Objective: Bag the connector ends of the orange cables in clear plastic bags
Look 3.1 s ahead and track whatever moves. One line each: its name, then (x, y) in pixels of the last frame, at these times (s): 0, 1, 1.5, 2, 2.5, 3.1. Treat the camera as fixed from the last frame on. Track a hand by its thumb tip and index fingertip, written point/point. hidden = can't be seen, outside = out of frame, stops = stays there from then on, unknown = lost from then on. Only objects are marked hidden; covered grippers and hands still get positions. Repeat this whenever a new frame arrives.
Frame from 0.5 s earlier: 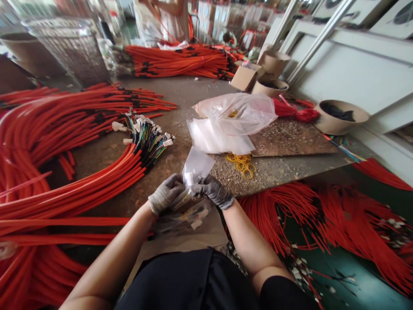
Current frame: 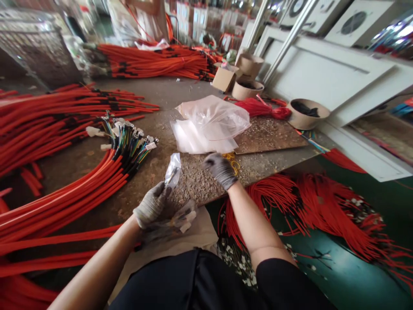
clear plastic bag: (182, 167) (178, 163) (161, 149) (163, 155) (204, 202) (190, 184)
orange cable with connectors: (52, 239) (54, 234) (40, 237) (51, 238) (75, 237) (43, 235)
yellow rubber band: hidden (182, 168) (168, 173) (152, 178) (190, 191) hidden
right hand: (200, 167)/(203, 167) (177, 177)/(174, 154) (149, 193)/(152, 198) (150, 177)/(150, 184) (174, 183)/(176, 186) (184, 133)/(188, 135)

